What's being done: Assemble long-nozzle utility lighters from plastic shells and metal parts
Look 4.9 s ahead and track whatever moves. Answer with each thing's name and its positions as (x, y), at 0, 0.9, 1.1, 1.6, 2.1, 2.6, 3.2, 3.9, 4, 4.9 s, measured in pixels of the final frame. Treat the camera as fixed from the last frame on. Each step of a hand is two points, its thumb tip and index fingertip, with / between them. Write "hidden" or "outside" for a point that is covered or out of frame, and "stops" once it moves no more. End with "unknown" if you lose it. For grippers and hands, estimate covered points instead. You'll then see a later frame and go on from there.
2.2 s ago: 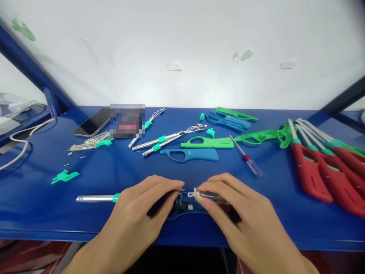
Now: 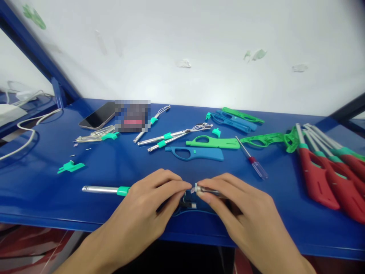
blue lighter shell with metal nozzle: (183, 202) (182, 203) (182, 203) (181, 205) (181, 207) (180, 208) (181, 208) stops
left hand: (181, 190)/(194, 191) (181, 190)/(195, 191) (179, 190)/(187, 196) (177, 190)/(173, 204) (175, 192)/(167, 211) (177, 193)/(170, 213) (179, 195)/(169, 216) (178, 196)/(169, 217) (177, 196)/(169, 216) (183, 197)/(196, 202)

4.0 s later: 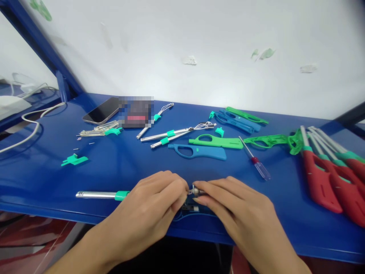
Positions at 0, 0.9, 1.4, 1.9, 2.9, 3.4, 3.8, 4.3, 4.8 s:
clear plastic fuel tank: (208, 193) (210, 194) (209, 193) (205, 187) (195, 180) stops
green plastic trigger: (74, 160) (74, 160) (74, 160) (74, 160) (73, 163) (80, 150) (150, 181) (146, 193) (153, 203)
blue lighter shell with metal nozzle: (182, 205) (184, 207) (183, 206) (183, 206) hidden hidden hidden (161, 209) (164, 210)
left hand: (180, 192)/(172, 211) (186, 194)/(198, 199) (166, 190)/(192, 189) (165, 189)/(187, 189) (69, 161)/(74, 156) (74, 151)/(77, 149) (154, 187)/(161, 164) (151, 198)/(153, 177) (156, 200)/(157, 205)

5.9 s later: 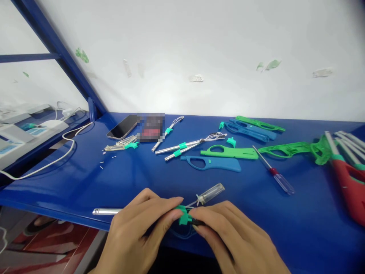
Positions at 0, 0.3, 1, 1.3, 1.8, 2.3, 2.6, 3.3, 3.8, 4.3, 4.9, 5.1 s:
green plastic trigger: (182, 215) (184, 215) (184, 214) (185, 216) (185, 217) (185, 220) stops
left hand: (174, 204)/(184, 201) (165, 206)/(185, 202) (159, 206)/(183, 199) (162, 204)/(181, 206) (167, 205)/(183, 206) (162, 207)/(183, 211) (157, 215)/(182, 215) (165, 211)/(186, 209) (162, 213)/(185, 213) (163, 210)/(183, 214) (160, 209)/(183, 210) (160, 210)/(182, 208)
right hand: (206, 229)/(188, 217) (206, 227)/(189, 215) (209, 226)/(190, 217) (210, 224)/(199, 227) (214, 229)/(203, 236) (213, 229)/(202, 241) (216, 231)/(206, 249) (213, 225)/(203, 244) (211, 228)/(200, 243) (213, 229)/(201, 243) (213, 224)/(199, 243) (210, 225)/(200, 242)

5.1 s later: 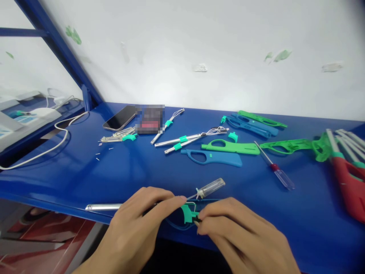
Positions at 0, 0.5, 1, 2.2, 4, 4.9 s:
left hand: (159, 204)/(182, 201) (158, 207)/(181, 204) (160, 215)/(185, 212) (158, 218)/(184, 211) unknown
right hand: (211, 219)/(199, 235) (213, 217)/(199, 230) (211, 236)/(202, 235) (219, 225)/(203, 229) (217, 231)/(196, 221) (212, 252)/(193, 216)

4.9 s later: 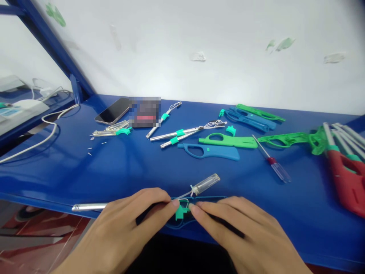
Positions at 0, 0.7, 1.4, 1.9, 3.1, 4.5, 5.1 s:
clear plastic fuel tank: (206, 183) (206, 183) (206, 183) (206, 183) (206, 183) (218, 188) (219, 198)
green plastic trigger: (180, 212) (180, 212) (182, 211) (181, 207) (189, 202) (187, 202) (186, 204)
blue lighter shell with metal nozzle: (179, 212) (178, 213) (180, 212) (180, 207) (188, 202) stops
small black piezo igniter: (189, 215) (190, 215) (199, 209) stops
left hand: (144, 225)/(174, 205) (147, 226)/(176, 208) (146, 220)/(172, 198) (159, 205)/(177, 202) (173, 189)/(187, 190) (171, 195)/(190, 192) (171, 197)/(189, 193)
right hand: (208, 246)/(189, 210) (214, 232)/(197, 221) (208, 216)/(197, 209) (203, 217)/(199, 202) (209, 209)/(222, 216) (224, 183)/(211, 188) (225, 191)/(212, 198)

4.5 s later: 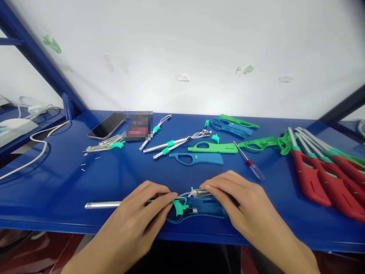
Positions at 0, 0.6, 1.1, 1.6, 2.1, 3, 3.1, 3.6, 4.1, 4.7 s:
clear plastic fuel tank: (205, 192) (206, 201) stops
left hand: (165, 203)/(181, 198) (165, 204)/(181, 199) (164, 203)/(181, 197) (165, 204)/(181, 198) (165, 205)/(181, 197) (154, 208)/(184, 205) (155, 208)/(185, 204) (158, 208)/(185, 204) (162, 207)/(182, 194) (166, 208)/(180, 202)
right hand: (211, 187)/(200, 192) (212, 194)/(202, 201) (208, 204)/(197, 199) (202, 218)/(189, 209) (202, 216)/(188, 207) (201, 215)/(189, 208) (202, 215)/(189, 205) (207, 216)/(191, 206) (203, 218)/(189, 208) (199, 221)/(183, 205)

